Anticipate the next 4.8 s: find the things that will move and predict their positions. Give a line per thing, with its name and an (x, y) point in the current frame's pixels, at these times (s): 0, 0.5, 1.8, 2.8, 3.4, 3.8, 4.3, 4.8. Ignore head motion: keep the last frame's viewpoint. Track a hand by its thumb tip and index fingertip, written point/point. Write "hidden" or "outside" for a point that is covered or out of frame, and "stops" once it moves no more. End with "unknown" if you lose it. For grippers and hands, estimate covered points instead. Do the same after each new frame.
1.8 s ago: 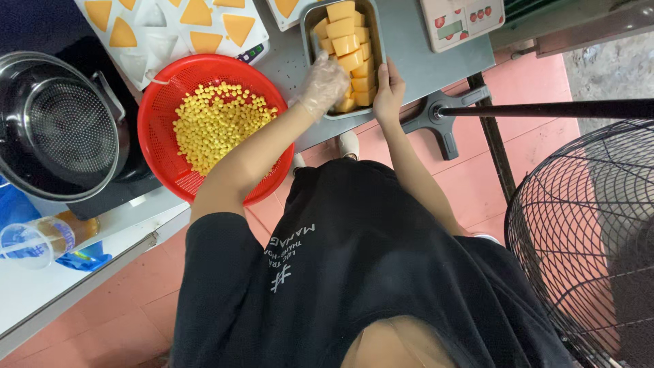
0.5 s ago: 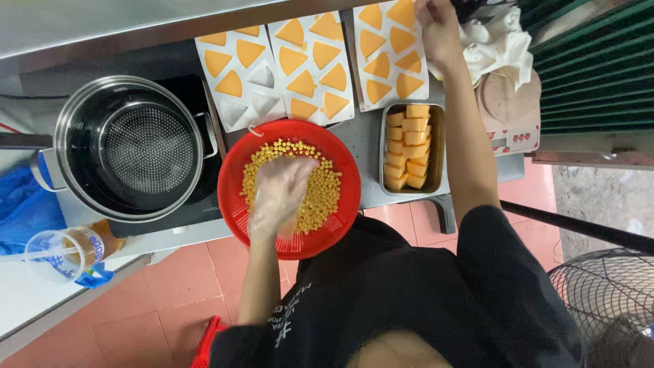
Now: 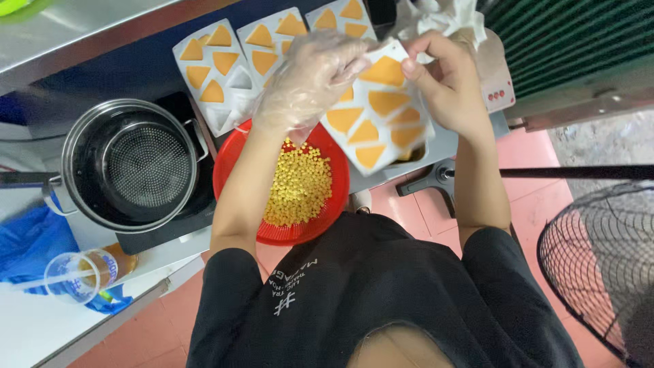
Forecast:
white silicone wedge mold: (378, 108) (425, 143) (459, 162) (466, 194) (452, 196) (444, 197) (436, 202) (430, 185)
orange pudding wedge: (383, 72) (428, 127) (449, 134) hidden hidden hidden hidden hidden
orange pudding wedge: hidden hidden hidden (457, 172) (431, 191) (424, 187) (423, 189) (421, 175)
orange pudding wedge: (387, 102) hidden hidden (466, 208) hidden hidden hidden (436, 203)
left hand: (355, 70)/(359, 60) (427, 105)/(430, 95) (460, 141)/(455, 123) (411, 140)/(421, 117) (423, 180)/(435, 173) (407, 177)/(428, 167) (432, 165)/(435, 169) (427, 142)/(432, 152)
right hand: (404, 64)/(410, 65) (447, 127)/(450, 128) (481, 159)/(470, 158) (507, 197)/(495, 195) (505, 188)/(493, 188) (494, 189)/(484, 189) (445, 206)/(448, 195) (460, 180)/(458, 179)

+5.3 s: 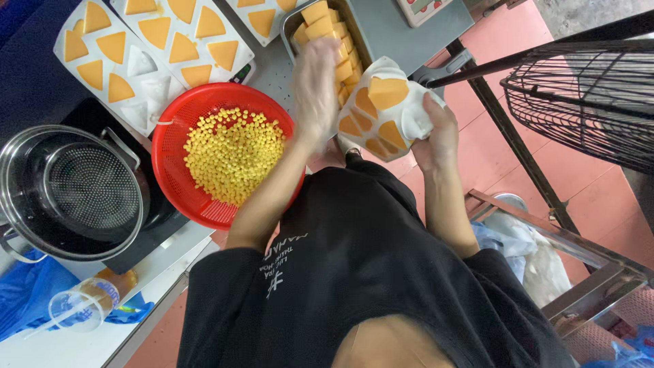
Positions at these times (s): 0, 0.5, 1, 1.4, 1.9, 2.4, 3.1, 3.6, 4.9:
white silicone wedge mold: (387, 112) (383, 103) (399, 119) (431, 93) (424, 109) (431, 111) (406, 98) (354, 74) (347, 81)
orange pudding wedge: (387, 92) (353, 90) (375, 89) (337, 86) hidden hidden hidden hidden hidden
orange pudding wedge: (392, 134) (399, 135) (405, 136) (433, 113) (431, 130) (432, 136) (410, 120) (376, 84) (362, 100)
orange pudding wedge: (365, 102) hidden hidden hidden hidden (407, 117) (384, 81) (359, 36) (362, 50)
orange pudding wedge: hidden hidden hidden hidden hidden hidden (363, 140) (312, 122) (295, 114)
left hand: (326, 52)/(337, 45) (376, 105)/(345, 72) (382, 95)/(373, 74) (355, 84)/(344, 69) (358, 88)/(360, 60) (356, 64)/(352, 55) (376, 87)/(387, 76) (355, 37)/(347, 34) (350, 48)/(346, 41)
right hand: (429, 95)/(413, 87) (394, 108)/(389, 107) (421, 99)/(418, 96) (452, 80)/(443, 72) (444, 103)/(446, 94) (465, 111)/(452, 93) (472, 86)/(449, 65) (404, 96)/(394, 93) (379, 102)/(379, 100)

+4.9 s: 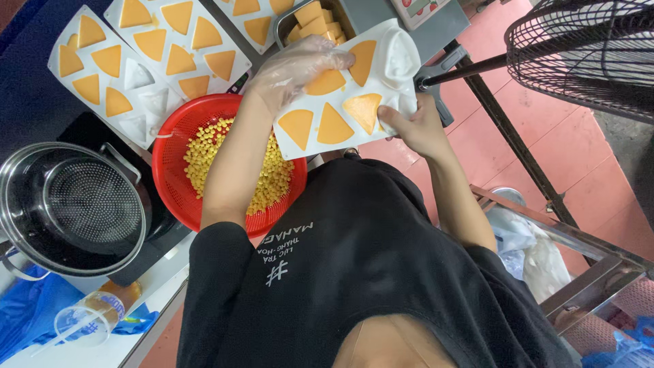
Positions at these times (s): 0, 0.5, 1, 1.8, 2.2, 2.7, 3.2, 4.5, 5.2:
white silicone wedge mold: (347, 92) (358, 93) (357, 96) (353, 99) (427, 90) (418, 124) (448, 122) (445, 130) (419, 121)
orange pudding wedge: (363, 110) (365, 114) (371, 117) (366, 122) (391, 98) (357, 108) (356, 84) hidden hidden
orange pudding wedge: (362, 61) (365, 67) (371, 68) (369, 73) hidden hidden hidden (449, 107) (399, 107)
orange pudding wedge: (296, 127) (315, 129) (306, 129) (299, 129) hidden hidden hidden (393, 148) hidden
left hand: (350, 61)/(345, 53) (354, 68)/(342, 66) (361, 65)/(343, 63) (356, 64)/(339, 61) (370, 88)/(367, 68) (362, 123)/(364, 96) (363, 84)/(365, 69) (396, 101)/(410, 69) (393, 90)/(385, 92)
right hand: (380, 112)/(379, 110) (386, 112)/(387, 109) (389, 115)/(388, 113) (386, 123)/(382, 116) (411, 112)/(412, 101) (441, 133)/(429, 101) (469, 137)/(462, 106) (503, 164)/(482, 95) (486, 147)/(439, 117)

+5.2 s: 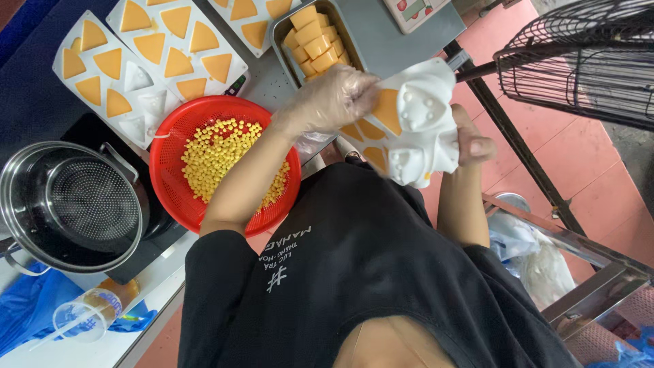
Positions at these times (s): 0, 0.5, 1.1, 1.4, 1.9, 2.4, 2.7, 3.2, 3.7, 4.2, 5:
white silicone wedge mold: (407, 123) (373, 120) (371, 135) (377, 123) (388, 122) (420, 126) (401, 128) (406, 126) (410, 129) (411, 144) (365, 134)
orange pudding wedge: (386, 108) (365, 110) (377, 115) (374, 107) (358, 112) (260, 46) (260, 38) (288, 31) (322, 9) (325, 16) (329, 27)
left hand: (378, 92)/(372, 93) (365, 89)/(366, 87) (365, 78)/(370, 90) (361, 53)/(371, 64) (361, 100)/(370, 103) (267, 47)/(254, 18) (264, 37)/(253, 10) (293, 34)/(289, 13) (332, 6)/outside (335, 25)/outside (347, 96)/(350, 105)
right hand: (474, 149)/(428, 119) (374, 127)/(387, 91) (407, 91)/(392, 89) (418, 96)/(416, 97) (426, 100)/(417, 99) (475, 116)/(437, 104) (471, 118)/(419, 110) (475, 114)/(425, 111) (477, 116)/(430, 112) (465, 124)/(423, 115) (406, 149)/(415, 157)

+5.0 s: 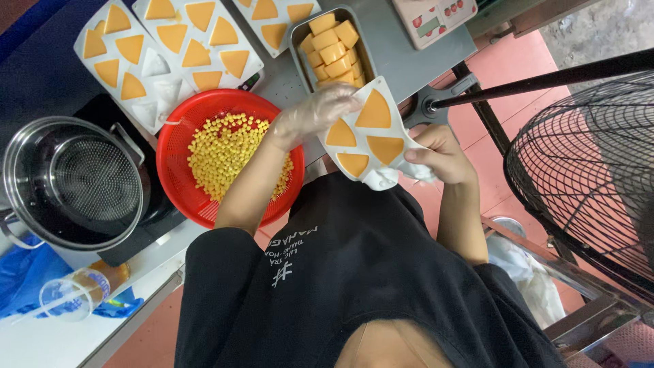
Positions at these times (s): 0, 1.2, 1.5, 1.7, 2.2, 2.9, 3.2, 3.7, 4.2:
white silicone wedge mold: (372, 138) (358, 131) (366, 133) (377, 124) (389, 140) (421, 120) (425, 124) (425, 126) (419, 125)
orange pudding wedge: (374, 110) (377, 103) (374, 97) (367, 107) (372, 111) (359, 40) (367, 65) (361, 48) (356, 48)
orange pudding wedge: (340, 134) (333, 131) (345, 125) (353, 122) (374, 113) (400, 103) (406, 106) (406, 108) (400, 107)
left hand: (358, 99)/(360, 109) (357, 81)/(367, 81) (359, 68)/(374, 68) (375, 117)/(372, 70) (384, 127)/(387, 88) (370, 34)/(359, 15) (375, 71)/(367, 45) (370, 53)/(358, 39) (361, 42)/(362, 27)
right hand: (410, 155)/(418, 165) (404, 100)/(390, 105) (408, 102)/(394, 107) (409, 108)/(402, 113) (412, 119)/(408, 124) (462, 110)/(452, 114) (460, 116)/(453, 118) stops

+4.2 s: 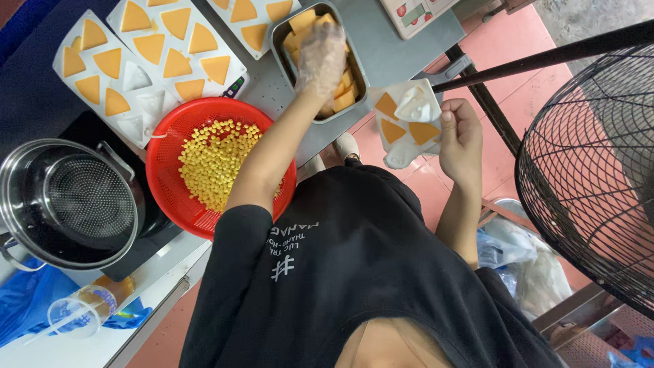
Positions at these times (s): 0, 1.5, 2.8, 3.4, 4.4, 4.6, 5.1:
white silicone wedge mold: (407, 122) (389, 128) (395, 102) (406, 121) (441, 103) (442, 103) (428, 104)
orange pudding wedge: (386, 105) (364, 118) (367, 76) (344, 94) (358, 74) stops
left hand: (343, 40)/(342, 24) (356, 105)/(363, 102) (370, 81)/(353, 57) (349, 99)/(352, 86) (364, 72)/(361, 53) (353, 82)/(342, 61) (352, 83)/(341, 72)
right hand: (446, 109)/(441, 113) (435, 95)/(417, 101) (411, 85)/(402, 93) (447, 97)/(425, 87) (492, 99)/(473, 81) (491, 96)/(473, 79) (483, 92)/(462, 75)

